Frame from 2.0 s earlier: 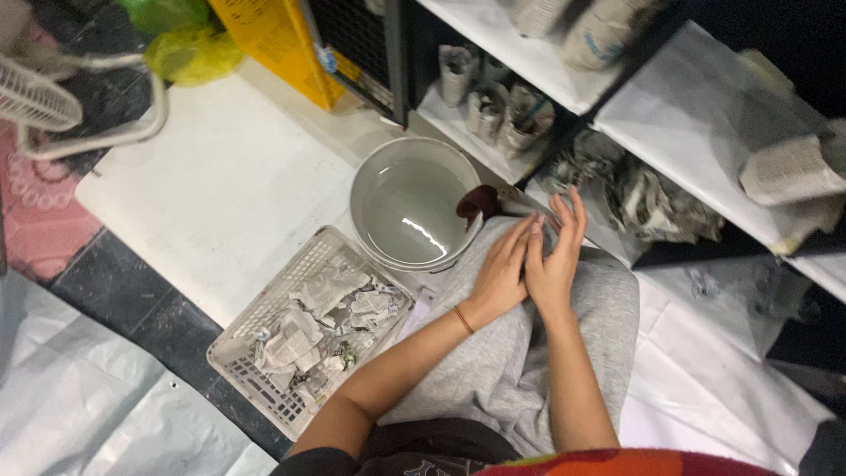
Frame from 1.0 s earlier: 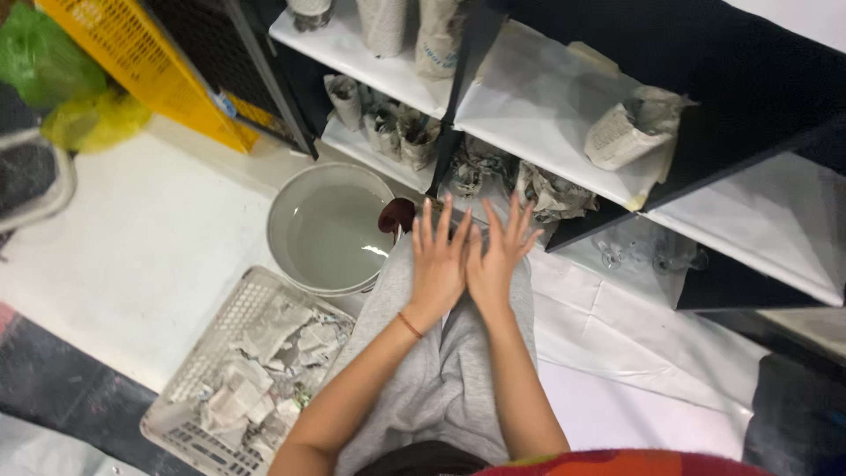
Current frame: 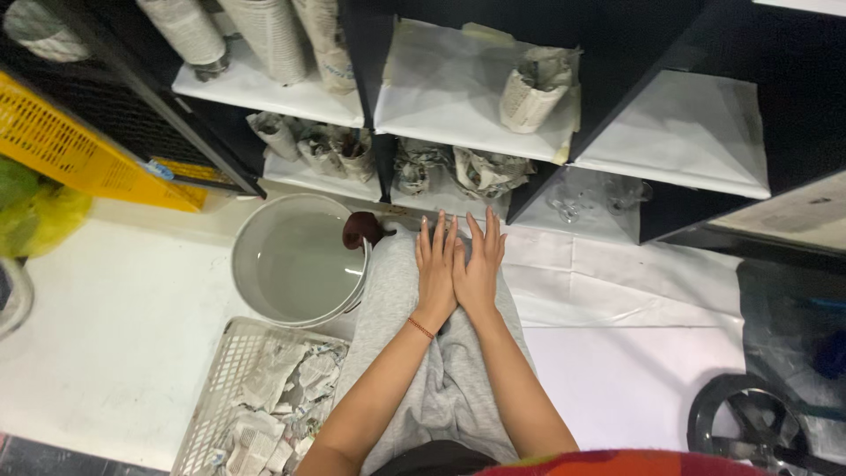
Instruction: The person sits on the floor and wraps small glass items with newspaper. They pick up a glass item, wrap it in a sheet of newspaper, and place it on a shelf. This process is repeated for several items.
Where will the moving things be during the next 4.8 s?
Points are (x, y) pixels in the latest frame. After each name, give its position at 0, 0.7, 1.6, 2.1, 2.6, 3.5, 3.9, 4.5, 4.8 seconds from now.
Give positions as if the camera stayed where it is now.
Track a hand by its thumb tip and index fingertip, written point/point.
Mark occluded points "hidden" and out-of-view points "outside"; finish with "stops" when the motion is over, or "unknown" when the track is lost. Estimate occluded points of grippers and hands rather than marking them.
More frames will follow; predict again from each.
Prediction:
small clear glass item: hidden hidden hidden hidden hidden hidden (246, 377) (607, 296) (631, 240)
left hand: (468, 256)/(454, 218) (302, 318)/(274, 286) (272, 413)/(271, 408) (256, 406)/(254, 400) (249, 407)/(244, 392) (227, 422)/(229, 419) (229, 386)/(210, 373) (593, 317)/(595, 282) (611, 263)/(610, 240)
right hand: (458, 242)/(467, 215) (272, 318)/(255, 284) (287, 388)/(275, 392) (286, 382)/(273, 385) (285, 363)/(272, 358) (254, 390)/(227, 370) (281, 391)/(270, 368) (590, 294)/(607, 278) (638, 243)/(656, 231)

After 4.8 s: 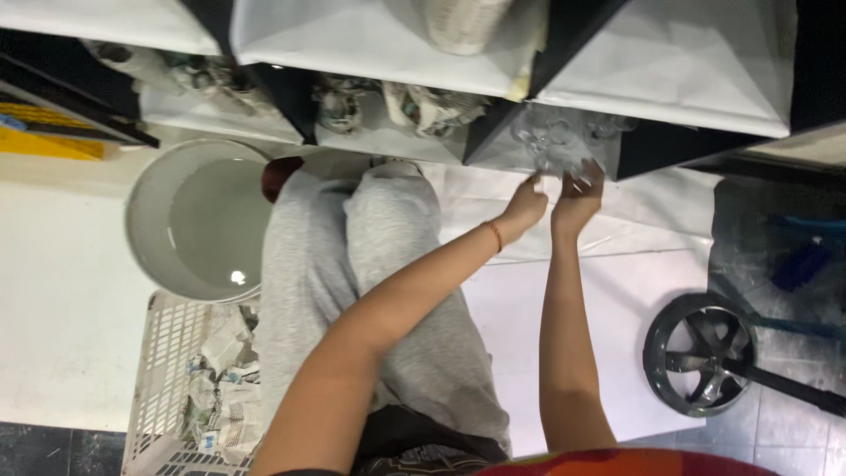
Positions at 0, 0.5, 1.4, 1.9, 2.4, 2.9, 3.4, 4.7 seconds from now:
small clear glass item: (560, 172) (568, 141) (141, 402) hidden hidden hidden hidden hidden
newspaper piece with dark photo and blue lettering: hidden hidden hidden hidden hidden (174, 370) (161, 406) (429, 285)
left hand: (538, 201)/(541, 171) (555, 170)/(555, 141) (153, 410)/(131, 376) (229, 383)/(184, 359) (216, 377)/(207, 371) (161, 414)/(161, 401) (167, 411)/(132, 435) (482, 255)/(480, 237)
right hand: (568, 176)/(587, 161) (569, 147)/(600, 134) (143, 410)/(103, 370) (189, 359)/(170, 355) (216, 362)/(197, 346) (187, 354)/(191, 342) (146, 372)/(143, 357) (516, 246)/(522, 239)

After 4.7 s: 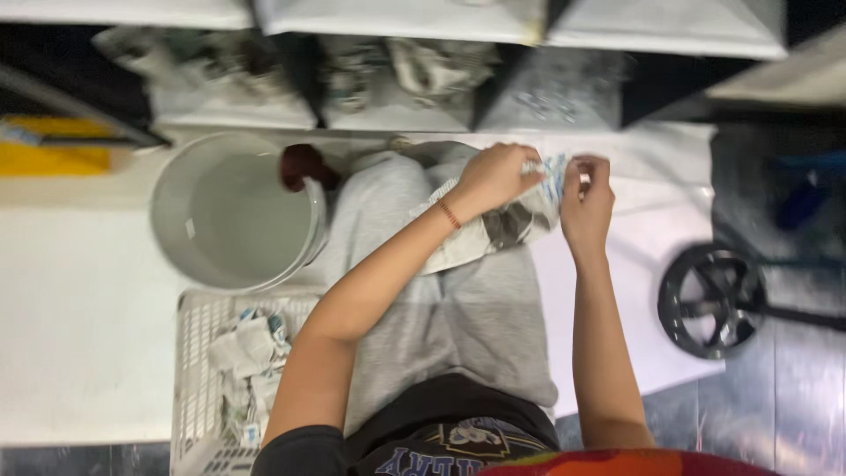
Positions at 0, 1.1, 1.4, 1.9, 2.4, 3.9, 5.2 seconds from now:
small clear glass item: hidden (591, 245) (566, 247) (570, 254) (547, 251) hidden hidden
newspaper piece with dark photo and blue lettering: (492, 219) (524, 245) (504, 258) (499, 273) (489, 291) (509, 284) (509, 282)
left hand: (542, 178)/(535, 165) (567, 212)/(576, 195) (539, 234)/(552, 212) (520, 277)/(532, 214) (534, 249)/(537, 225) (539, 269)/(551, 205) (525, 267)/(531, 261)
right hand: (572, 164)/(576, 159) (603, 230)/(618, 210) (555, 243)/(560, 225) (538, 249)/(549, 226) (528, 251)/(548, 222) (552, 269)/(570, 250) (544, 279)/(567, 273)

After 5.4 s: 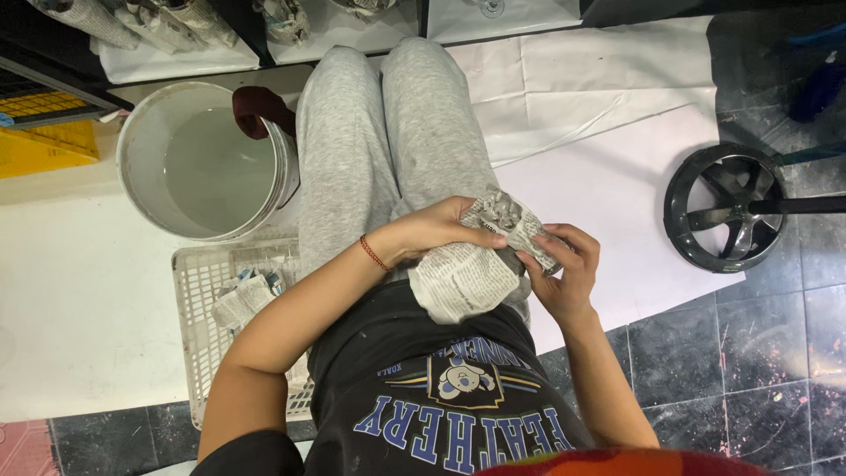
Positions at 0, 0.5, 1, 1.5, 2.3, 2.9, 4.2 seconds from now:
newspaper piece with dark photo and blue lettering: (481, 258) (488, 254) (483, 242) (472, 220) (367, 100) outside (397, 80)
left hand: (496, 244)/(504, 230) (499, 244)/(504, 222) (486, 237)/(497, 227) (478, 220)/(489, 213) (364, 115)/(378, 102) (326, 24)/outside (350, 145)/(355, 117)
right hand: (517, 250)/(544, 239) (526, 247)/(542, 233) (510, 254)/(528, 242) (506, 260)/(496, 225) (404, 131)/(389, 91) (363, 56)/(370, 10) (408, 121)/(405, 76)

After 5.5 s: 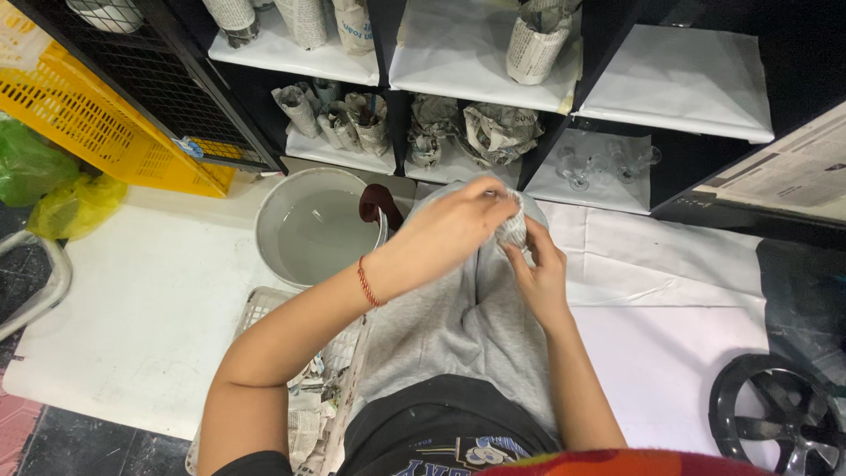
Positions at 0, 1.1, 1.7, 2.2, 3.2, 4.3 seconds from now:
newspaper piece with dark photo and blue lettering: (512, 222) (475, 58) (475, 58) hidden hidden hidden
small clear glass item: hidden hidden (581, 172) (588, 201) (256, 364) (243, 392)
newspaper sheet with small blue label: (285, 343) (285, 343) (285, 343) (285, 343) (285, 343) (261, 430)
left hand: (487, 230)/(507, 207) (470, 92)/(465, 82) (564, 229)/(568, 206) (581, 244)/(594, 217) (262, 413)/(242, 404) (249, 428)/(271, 419)
right hand: (505, 245)/(517, 215) (465, 103)/(491, 68) (567, 217)/(575, 200) (591, 213)/(598, 207) (258, 376)/(264, 359) (248, 415)/(255, 389)

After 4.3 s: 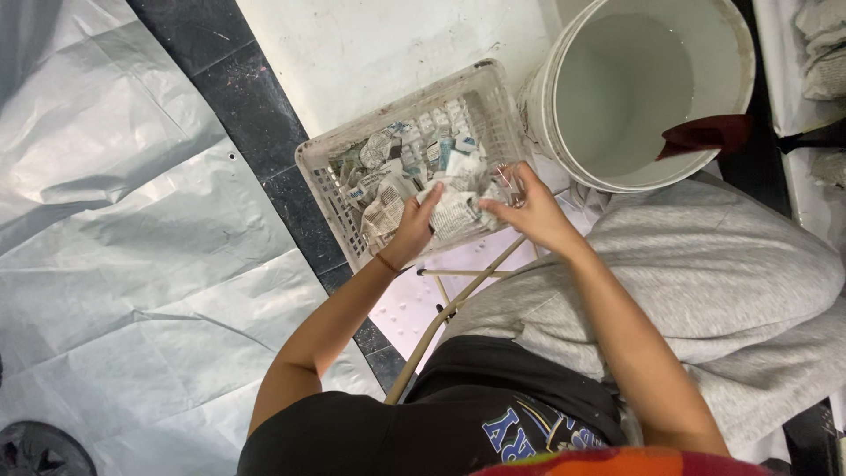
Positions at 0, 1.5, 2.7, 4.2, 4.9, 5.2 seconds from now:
small clear glass item: (508, 185) outside outside outside outside outside
newspaper sheet with small blue label: (453, 205) (806, 340) (839, 290) outside outside outside
left hand: (438, 188)/(453, 192) (800, 299)/outside (715, 363)/(723, 352) (774, 358)/(828, 337) (798, 348)/(811, 329) (790, 366)/(803, 334)
right hand: (483, 203)/(497, 177) outside outside (844, 360)/outside (801, 366)/(826, 354) (818, 375)/(829, 358)

